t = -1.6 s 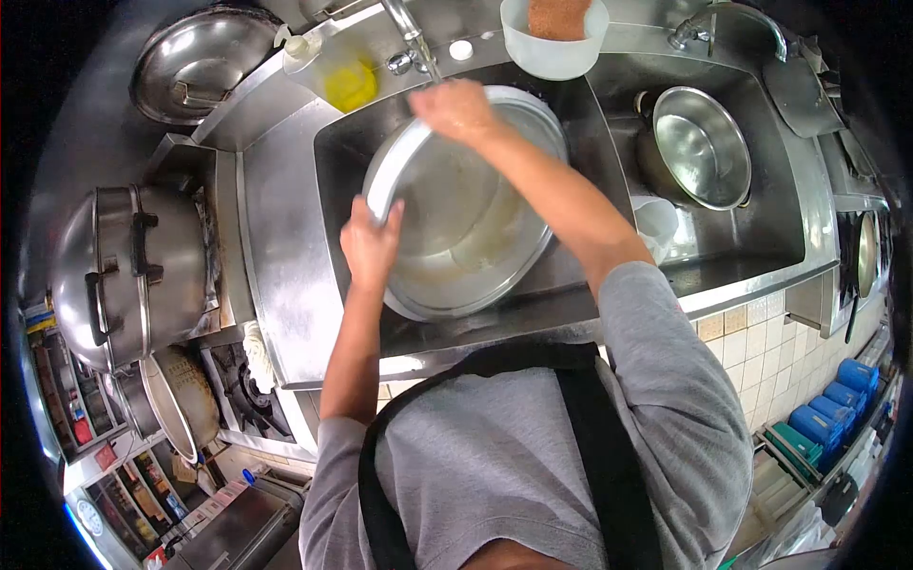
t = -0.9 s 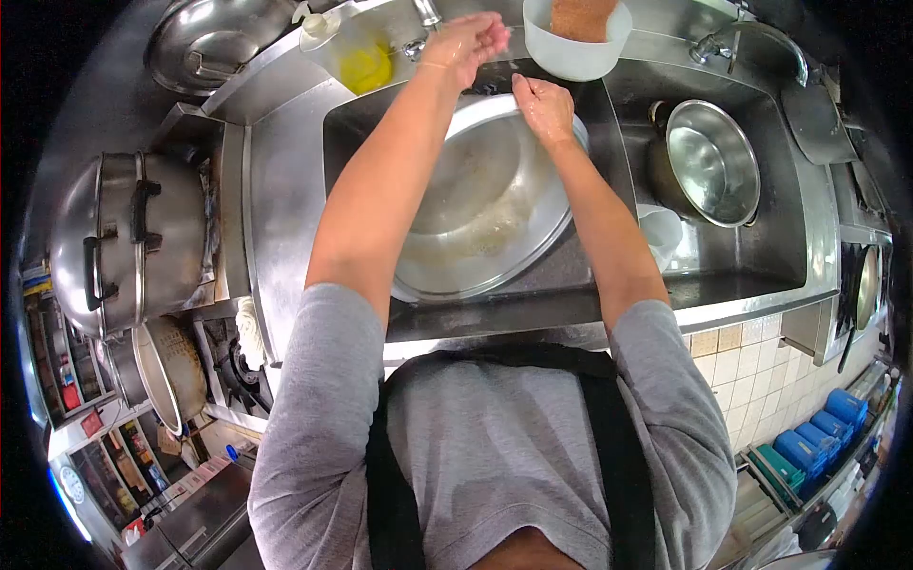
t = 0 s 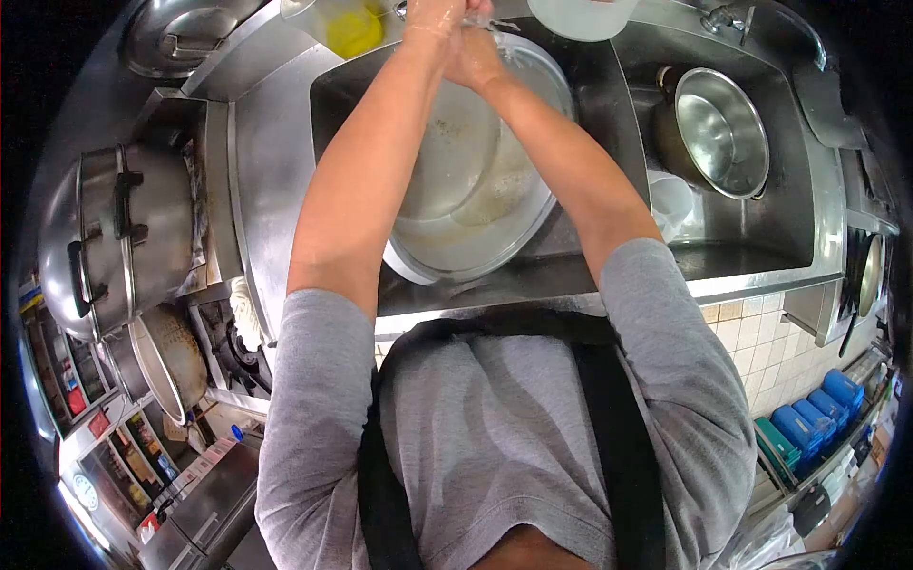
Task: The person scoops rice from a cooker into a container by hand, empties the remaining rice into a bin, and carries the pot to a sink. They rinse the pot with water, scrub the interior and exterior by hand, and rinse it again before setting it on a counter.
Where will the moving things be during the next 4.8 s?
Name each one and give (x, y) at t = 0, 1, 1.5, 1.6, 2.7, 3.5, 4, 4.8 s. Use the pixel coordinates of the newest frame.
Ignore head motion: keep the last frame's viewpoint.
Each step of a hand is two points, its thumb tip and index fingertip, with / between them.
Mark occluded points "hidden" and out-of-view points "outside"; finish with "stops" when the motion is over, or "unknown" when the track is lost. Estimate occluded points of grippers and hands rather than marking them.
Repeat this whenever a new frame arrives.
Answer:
large aluminum rice cooker pot: (468, 164) (472, 167) (465, 153) (451, 157) (448, 162) (445, 163) (445, 167) (443, 172)
left hand: outside (450, 215)/(436, 195) (465, 266)/(460, 252) (428, 228)/(415, 216) (366, 165)/(358, 160) (363, 160)/(358, 153) (361, 159)/(354, 152) (359, 161)/(348, 154)
right hand: (432, 16)/outside (602, 96)/(580, 101) (608, 95)/(572, 85) (586, 79)/(564, 81) (425, 71)/(417, 65) (529, 108)/(527, 95) (549, 217)/(547, 216) (503, 274)/(496, 272)

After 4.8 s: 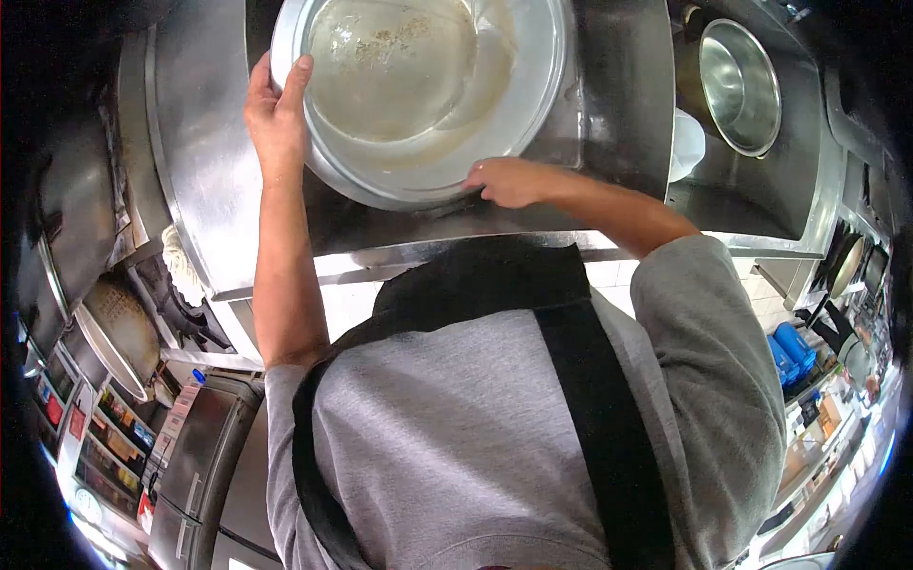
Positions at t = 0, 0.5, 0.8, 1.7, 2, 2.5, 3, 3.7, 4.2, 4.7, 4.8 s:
large aluminum rice cooker pot: (421, 71) (420, 72) (414, 74) (420, 71) (420, 72) (422, 65) (414, 36) (428, 41) (421, 32) (416, 38) (413, 37)
left hand: (306, 60)/(291, 53) (306, 62)/(292, 53) (299, 64)/(285, 57) (301, 56)/(291, 39) (302, 56)/(283, 48) (305, 53)/(288, 43) (280, 53)/(281, 51) (276, 54)/(284, 54) (283, 47)/(288, 50) (276, 57)/(287, 61) (274, 57)/(286, 61)
right hand: (484, 196)/(475, 192) (323, 104)/(315, 110) (468, 187)/(465, 186) (427, 189)/(441, 186) (425, 189)/(439, 185) (504, 140)/(507, 134) (455, 96)/(452, 96) (341, 4)/(325, 11) (474, 38)/(468, 27) (314, 80)/(317, 70) (360, 18)/(359, 5)

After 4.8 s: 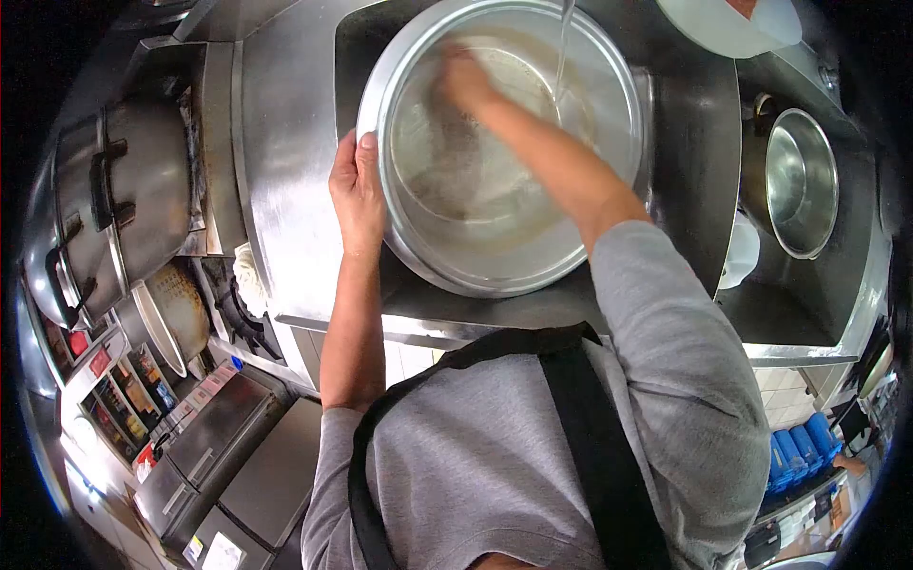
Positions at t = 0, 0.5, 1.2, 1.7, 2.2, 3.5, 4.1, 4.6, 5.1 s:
large aluminum rice cooker pot: (499, 142) (511, 140) (637, 259) (563, 188) (549, 170) (531, 161) (531, 161) (531, 161) (527, 153)
left hand: (365, 136)/(376, 134) (378, 134)/(384, 132) (563, 293)/(545, 268) (521, 374)/(507, 365) (400, 145)/(390, 147) outside outside outside (412, 152)/(392, 141)
right hand: (449, 83)/(449, 67) (428, 208)/(423, 200) (616, 125)/(631, 112) (616, 121)/(618, 105) (645, 143)/(663, 132) outside outside outside outside/(491, 11)

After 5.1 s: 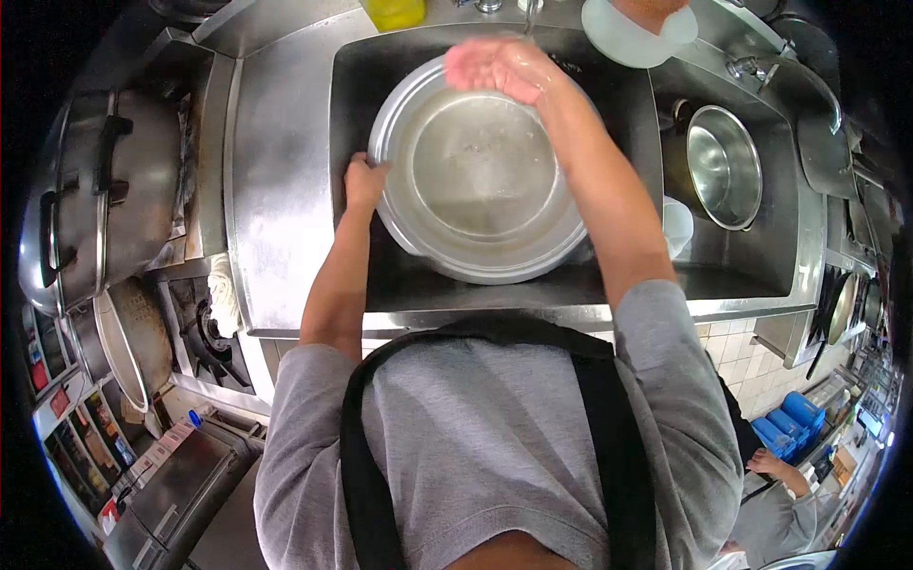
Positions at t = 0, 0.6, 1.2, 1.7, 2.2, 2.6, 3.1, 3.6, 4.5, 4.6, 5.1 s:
large aluminum rice cooker pot: (485, 168) (513, 156) (505, 164) (472, 133) (507, 128) (516, 143) (460, 185) (240, 192) (190, 218) (192, 217) (206, 224)
white plastic jug: (676, 228) (676, 228) (676, 228) (676, 228) (676, 228) (676, 228) (676, 228) (674, 233) (689, 240) (689, 228) (563, 145)
left hand: (390, 165)/(371, 158) (446, 130)/(437, 119) (453, 149)/(446, 135) (428, 120)/(414, 98) (485, 157)/(475, 142) (450, 229)/(433, 213) (258, 301)/(191, 304) (124, 347)/(95, 379) (104, 341)/(96, 368) (104, 341)/(97, 369) (117, 344)/(112, 358)
right hand: (491, 34)/(471, 43) (499, 39)/(488, 34) (508, 79)/(498, 87) (463, 93)/(463, 89) (425, 185)/(410, 184) (573, 242)/(580, 228) (667, 245)/(677, 223) (674, 234)/(682, 225) (603, 270)/(605, 263) (601, 261)/(604, 258) (497, 102)/(495, 73)

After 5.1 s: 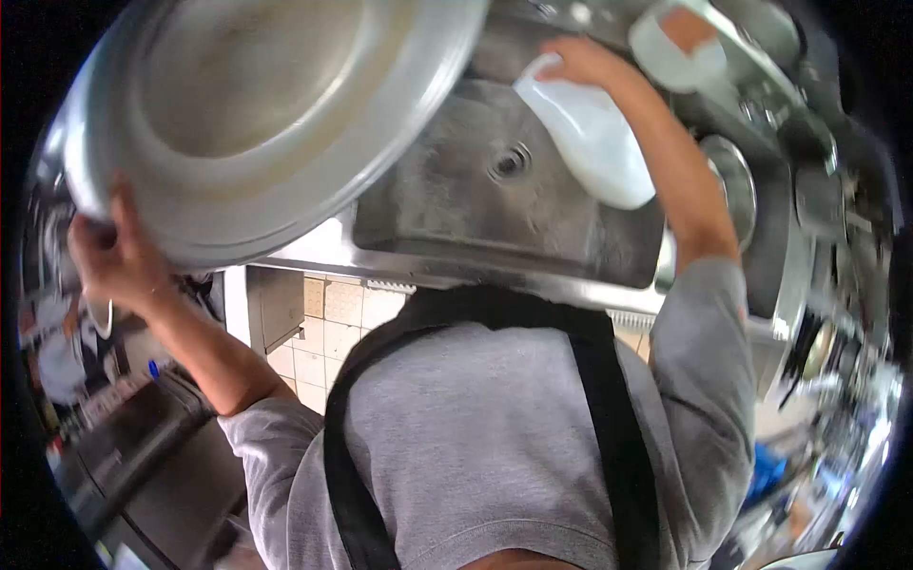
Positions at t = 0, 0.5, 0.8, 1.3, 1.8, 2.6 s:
large aluminum rice cooker pot: (264, 93) (147, 154) (144, 170) (141, 176) (138, 182) (139, 190)
white plastic jug: (591, 134) (526, 106) (536, 99) (545, 92) (558, 95) (583, 156)
left hand: (121, 178)/(106, 200) (128, 216)/(96, 237) (131, 226)/(99, 245) unknown
right hand: (544, 82)/(545, 59) (532, 74)/(538, 83) (541, 58)/(546, 58) (572, 38)/(564, 28) (606, 49)/(597, 40) (494, 163)/(496, 154)

